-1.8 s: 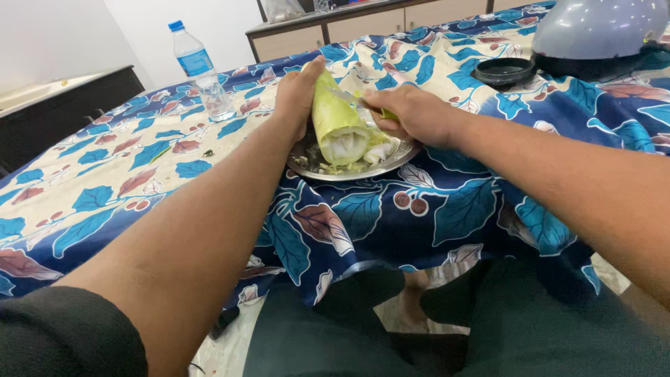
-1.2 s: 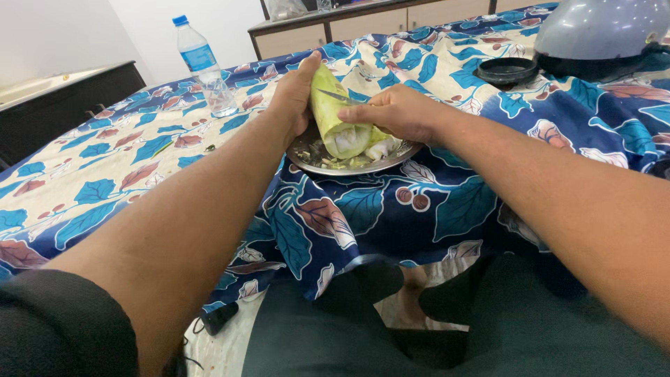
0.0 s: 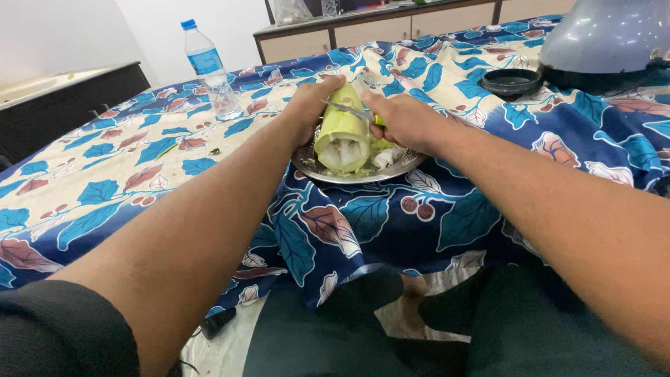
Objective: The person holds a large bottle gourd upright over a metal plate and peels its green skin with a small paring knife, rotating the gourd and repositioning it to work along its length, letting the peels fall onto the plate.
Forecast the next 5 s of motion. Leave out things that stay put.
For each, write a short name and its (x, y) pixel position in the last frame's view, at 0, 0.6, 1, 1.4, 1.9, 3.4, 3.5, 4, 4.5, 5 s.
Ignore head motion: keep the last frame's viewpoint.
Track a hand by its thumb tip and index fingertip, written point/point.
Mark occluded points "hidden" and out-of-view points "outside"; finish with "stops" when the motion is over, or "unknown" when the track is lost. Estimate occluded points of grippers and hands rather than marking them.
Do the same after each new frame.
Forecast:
left hand: (341, 78)/(345, 93) (342, 78)/(347, 94) (350, 78)/(352, 98) stops
right hand: (361, 103)/(379, 140) (363, 111)/(380, 133) (362, 107)/(376, 123) (360, 111)/(367, 131) (361, 110)/(371, 129) (367, 123)/(375, 144) (365, 120)/(376, 142) (363, 121)/(375, 145) (369, 120)/(374, 139) (367, 122)/(390, 149)

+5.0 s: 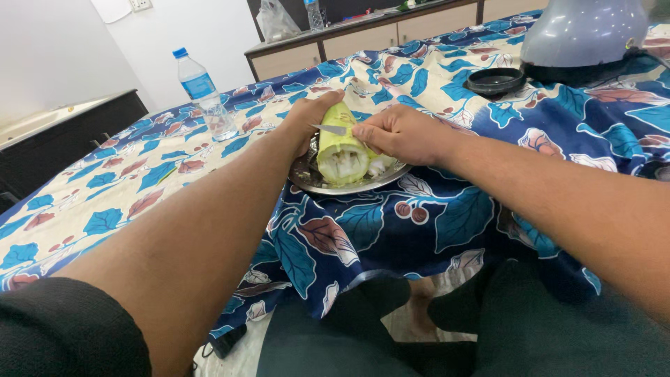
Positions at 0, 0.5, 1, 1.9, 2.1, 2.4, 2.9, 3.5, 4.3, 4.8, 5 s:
left hand: (340, 91)/(342, 110) (341, 92)/(341, 111) (340, 93)/(337, 109) (321, 82)/(329, 99) (317, 79)/(329, 97) (327, 86)/(334, 100) stops
right hand: (355, 131)/(380, 156) (354, 128)/(380, 155) (356, 136)/(388, 161) (362, 124)/(376, 141) (358, 127)/(370, 147) (353, 129)/(367, 150) (356, 134)/(375, 154) (356, 132)/(373, 151) (355, 128)/(372, 147) (362, 133)/(382, 150) (359, 128)/(377, 145)

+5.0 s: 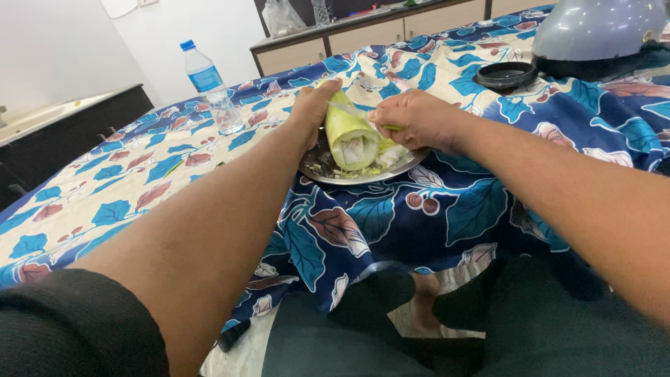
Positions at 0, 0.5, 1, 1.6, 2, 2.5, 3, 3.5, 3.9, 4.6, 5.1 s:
small paring knife with green handle: (367, 117) (374, 111) (365, 111) (360, 110) (354, 112) (355, 115) (355, 123) (357, 120) (356, 125) (355, 122) (361, 116)
right hand: (367, 121)/(385, 138) (378, 111)/(392, 130) (368, 110)/(378, 131) (362, 108)/(369, 121) (358, 113)/(363, 127) (360, 119)/(371, 137) (358, 122)/(374, 145) (360, 121)/(371, 142) (362, 128)/(369, 144) (361, 124)/(370, 146) (363, 122)/(383, 148)

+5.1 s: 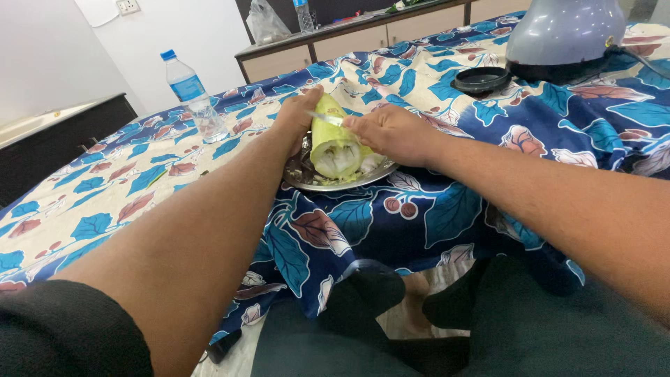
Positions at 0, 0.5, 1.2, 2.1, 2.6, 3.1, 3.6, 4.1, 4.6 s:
left hand: (319, 86)/(328, 104) (320, 85)/(328, 103) (313, 91)/(326, 96) (314, 89)/(327, 90) stops
right hand: (345, 128)/(366, 153) (341, 131)/(349, 147) (340, 116)/(351, 127) (343, 123)/(348, 137) (345, 127)/(355, 147) (345, 128)/(350, 147) (348, 133)/(361, 156) (341, 125)/(350, 145) (343, 122)/(361, 151)

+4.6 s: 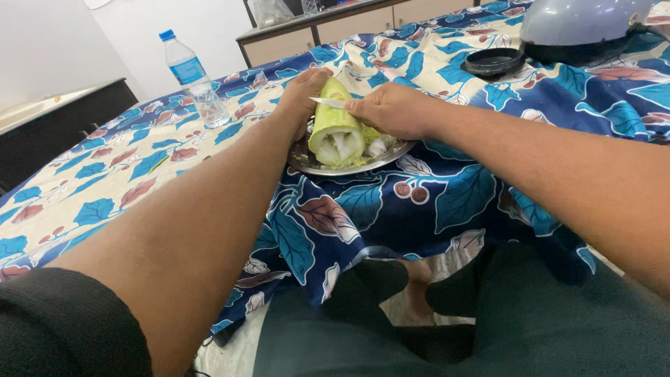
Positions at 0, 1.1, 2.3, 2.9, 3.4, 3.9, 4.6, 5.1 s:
small paring knife with green handle: (347, 106) (348, 107) (346, 108) (346, 118) (345, 121) (354, 90) (345, 100) (346, 103)
right hand: (348, 107)/(366, 137) (350, 108)/(378, 138) (350, 110)/(371, 140) (350, 119)/(371, 147) (353, 121)/(382, 146) (361, 89)/(392, 123) (349, 101)/(353, 112) (348, 104)/(353, 124)

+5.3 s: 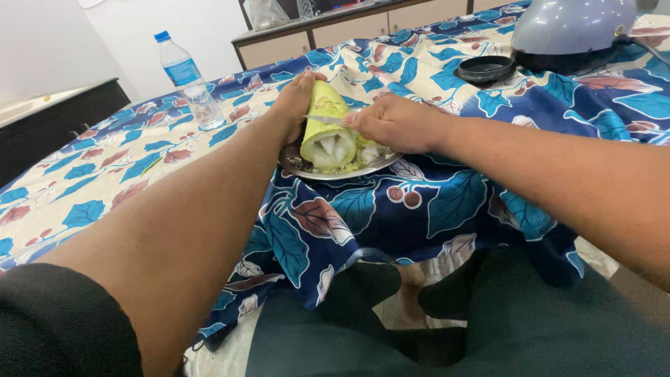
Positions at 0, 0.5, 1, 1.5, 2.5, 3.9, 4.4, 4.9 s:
small paring knife with green handle: (341, 121) (342, 119) (344, 122) (343, 125) (341, 120) (345, 103) (345, 101) (349, 112)
right hand: (351, 122)/(377, 146) (349, 119)/(362, 140) (350, 124)/(359, 145) (348, 128)/(362, 152) (348, 122)/(366, 151) (351, 102)/(355, 113) (347, 103)/(358, 116) (351, 115)/(355, 127)

